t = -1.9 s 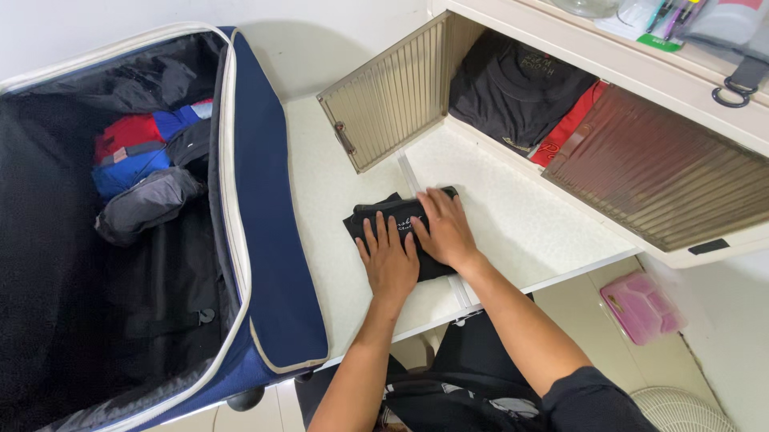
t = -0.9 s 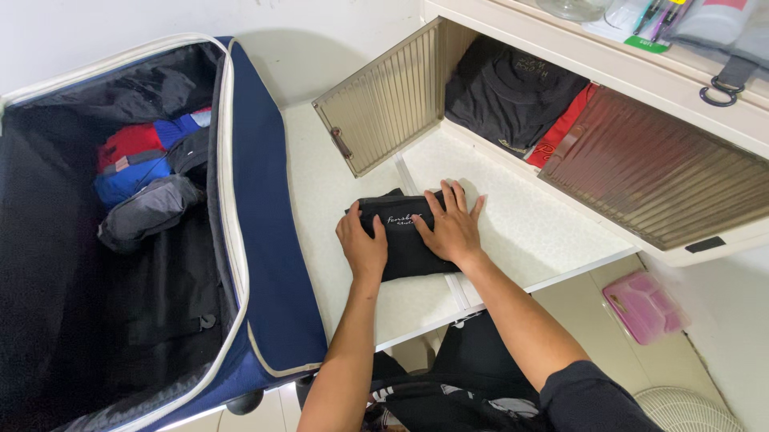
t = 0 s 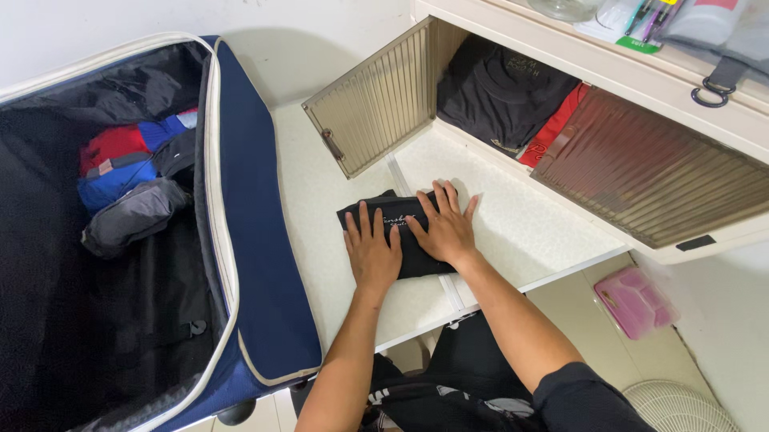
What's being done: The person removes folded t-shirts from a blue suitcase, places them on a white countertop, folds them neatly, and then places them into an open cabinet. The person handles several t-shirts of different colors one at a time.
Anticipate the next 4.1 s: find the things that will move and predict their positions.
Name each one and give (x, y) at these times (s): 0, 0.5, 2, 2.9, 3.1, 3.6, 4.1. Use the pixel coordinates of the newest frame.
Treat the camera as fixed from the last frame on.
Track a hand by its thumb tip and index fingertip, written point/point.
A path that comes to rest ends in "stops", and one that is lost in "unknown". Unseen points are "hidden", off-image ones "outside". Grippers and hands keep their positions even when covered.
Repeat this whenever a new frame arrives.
black t-shirt with white script: (402, 235) (408, 235) (428, 238) (476, 250) (482, 246) (524, 221) (622, 158)
ribbed translucent cabinet door: (649, 167) (649, 167) (689, 244) (764, 302) stops
left hand: (395, 228)/(377, 210) (390, 230)/(373, 211) (404, 238)/(378, 211) (446, 239)/(427, 213) (460, 236)/(434, 206) (503, 200)/(496, 175) (591, 122)/(585, 99)
right hand: (410, 220)/(422, 194) (432, 215)/(444, 186) (497, 238)/(543, 204) (562, 244)/(607, 223) (546, 238)/(567, 229) (545, 237)/(552, 228) (633, 207)/(656, 187)

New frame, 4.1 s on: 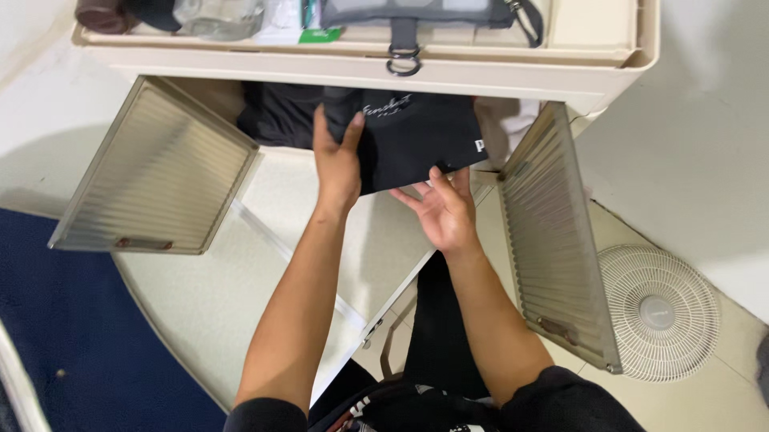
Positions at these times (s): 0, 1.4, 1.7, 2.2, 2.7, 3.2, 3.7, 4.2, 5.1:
black t-shirt with white script: (406, 134) (473, 132) (470, 130) (473, 127) (480, 133) (476, 123) (468, 118) (455, 111) (455, 111)
left hand: (359, 117)/(343, 96) (437, 162)/(411, 114) (430, 177)/(438, 128) (421, 157)/(434, 116) (438, 152)/(432, 118) (415, 173)/(410, 141) (392, 209)/(383, 180) (355, 216)/(347, 181) outside
right hand: (438, 177)/(453, 144) (478, 156)/(466, 178) (442, 160)/(444, 143) (447, 160)/(443, 146) (435, 159)/(447, 134) (434, 163)/(439, 132) (429, 171)/(436, 138) (395, 183)/(406, 148) (8, 309)/outside

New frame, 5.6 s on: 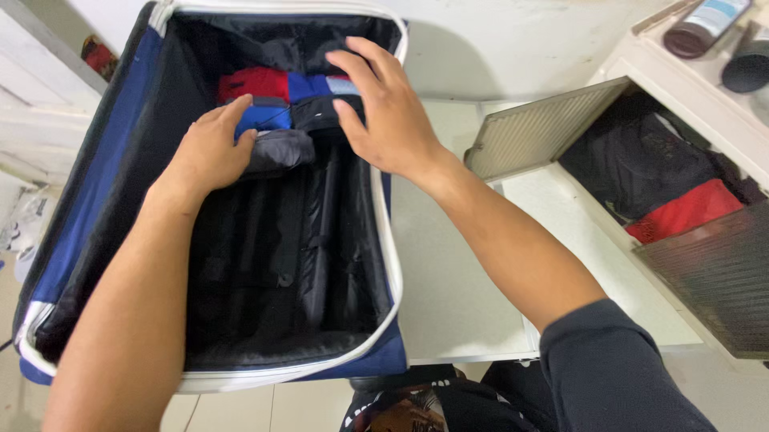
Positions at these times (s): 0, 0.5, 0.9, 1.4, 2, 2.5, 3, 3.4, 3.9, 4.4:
gray t-shirt with yellow cartoon print: (276, 151) (276, 151) (263, 149) (273, 166) (302, 125) (425, 147) (563, 187) (560, 221) (546, 260) (550, 256)
left hand: (251, 131)/(245, 94) (257, 162)/(250, 128) (261, 179)/(256, 140) (260, 190)/(266, 148) (307, 153)/(288, 114) (381, 185)/(380, 117) (516, 175)/(506, 157) (521, 189)/(507, 193) (505, 239)/(496, 241) (532, 285)/(532, 244)
right hand: (341, 108)/(335, 57) (271, 152)/(260, 111) (282, 190)/(283, 135) (285, 186)/(282, 155) (313, 118)/(318, 75) (469, 129)/(458, 117) (638, 182)/(602, 171) (630, 243)/(609, 233) (577, 270)/(577, 260) (566, 258)/(570, 250)

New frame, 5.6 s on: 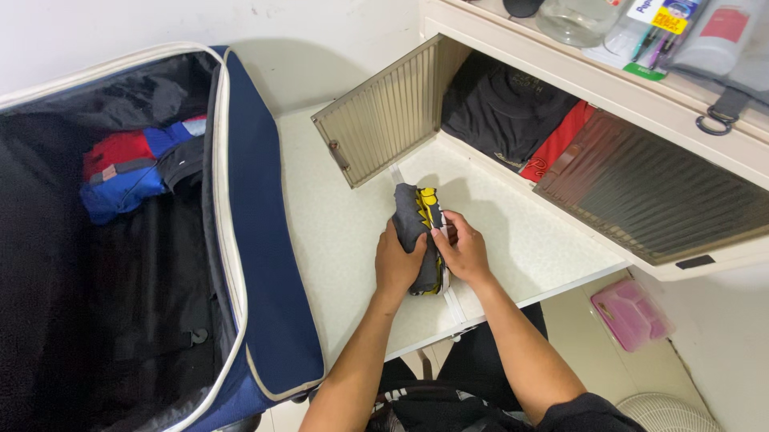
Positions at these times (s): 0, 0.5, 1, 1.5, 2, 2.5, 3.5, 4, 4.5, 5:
gray t-shirt with yellow cartoon print: (419, 236) (419, 239) (416, 239) (418, 240) (415, 229) (404, 242) (405, 237) (405, 240) stops
left hand: (424, 237)/(389, 219) (426, 247)/(394, 212) (426, 247)/(397, 212) (413, 244)/(389, 213) (443, 247)/(443, 227) (380, 261)/(378, 229) (394, 246)/(374, 220) (394, 244)/(374, 220) (392, 243)/(362, 221) (388, 236)/(383, 227)
right hand: (434, 232)/(442, 214) (439, 230)/(446, 209) (427, 219)/(427, 199) (429, 226)/(429, 203) (427, 236)/(431, 201) (427, 227)/(430, 203) (393, 224)/(395, 198) (397, 222)/(400, 194) (445, 213)/(454, 186) (443, 216)/(449, 202)

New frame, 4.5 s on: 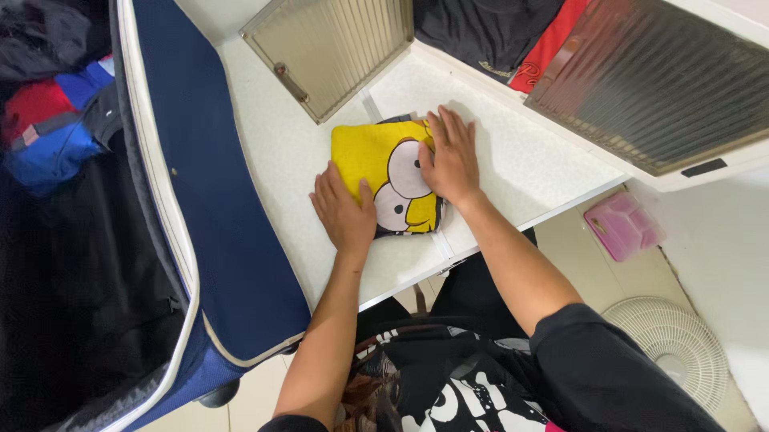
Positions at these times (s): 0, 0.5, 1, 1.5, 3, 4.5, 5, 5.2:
gray t-shirt with yellow cartoon print: (387, 178) (385, 180) (387, 136) (414, 173) (384, 184) (396, 175) (392, 179) (400, 181)
ribbed translucent cabinet door: (651, 84) (651, 84) (651, 84) (651, 84) (651, 84) (651, 85) (653, 160) (666, 187)
left hand: (365, 183)/(329, 162) (359, 175)/(354, 166) (377, 154)/(384, 135) (372, 196)/(354, 168) (353, 180)/(310, 163) (355, 181)/(337, 160) (363, 183)/(327, 162) (375, 181)/(329, 167)
right hand: (421, 145)/(430, 113) (418, 149)/(424, 132) (411, 144)/(394, 138) (441, 177)/(459, 178) (417, 167)/(437, 142) (464, 74)/(506, 43) (453, 162)/(485, 127) (474, 180)/(509, 149)

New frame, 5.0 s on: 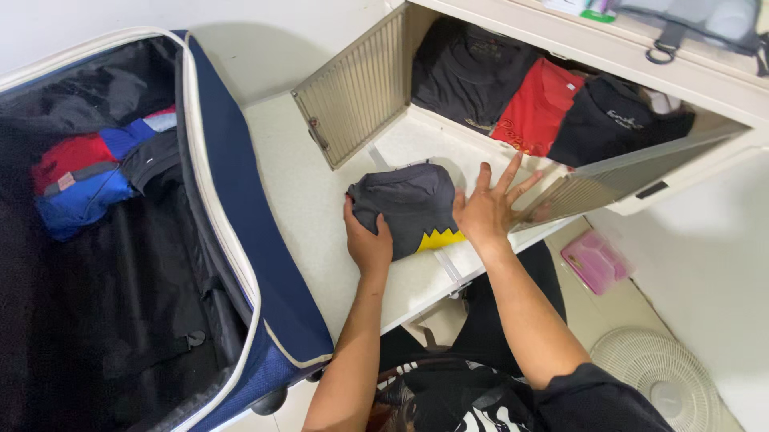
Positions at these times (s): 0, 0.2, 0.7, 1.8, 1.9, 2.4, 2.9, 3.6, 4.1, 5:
gray t-shirt with yellow cartoon print: (406, 210) (412, 213) (446, 212) (500, 190) (505, 181) (485, 168) (487, 91) (466, 87) (466, 83) (459, 87)
ribbed translucent cabinet door: (625, 180) (638, 201) (658, 229) (697, 236) stops
left hand: (380, 215)/(349, 197) (390, 213)/(347, 203) (426, 206)/(418, 191) (467, 192)/(458, 158) (465, 187)/(459, 154) (444, 183)/(444, 148) (436, 100)/(436, 54) (440, 83)/(434, 55) (472, 117)/(484, 87) (470, 111)/(467, 85)
right hand: (459, 194)/(484, 165) (478, 209)/(506, 181) (528, 217)/(560, 193) (529, 226)/(523, 190) (530, 217)/(532, 180) (521, 197)/(523, 166) (522, 119)/(536, 90) (496, 93)/(517, 76) (490, 91)/(521, 59) (468, 104)/(489, 68)

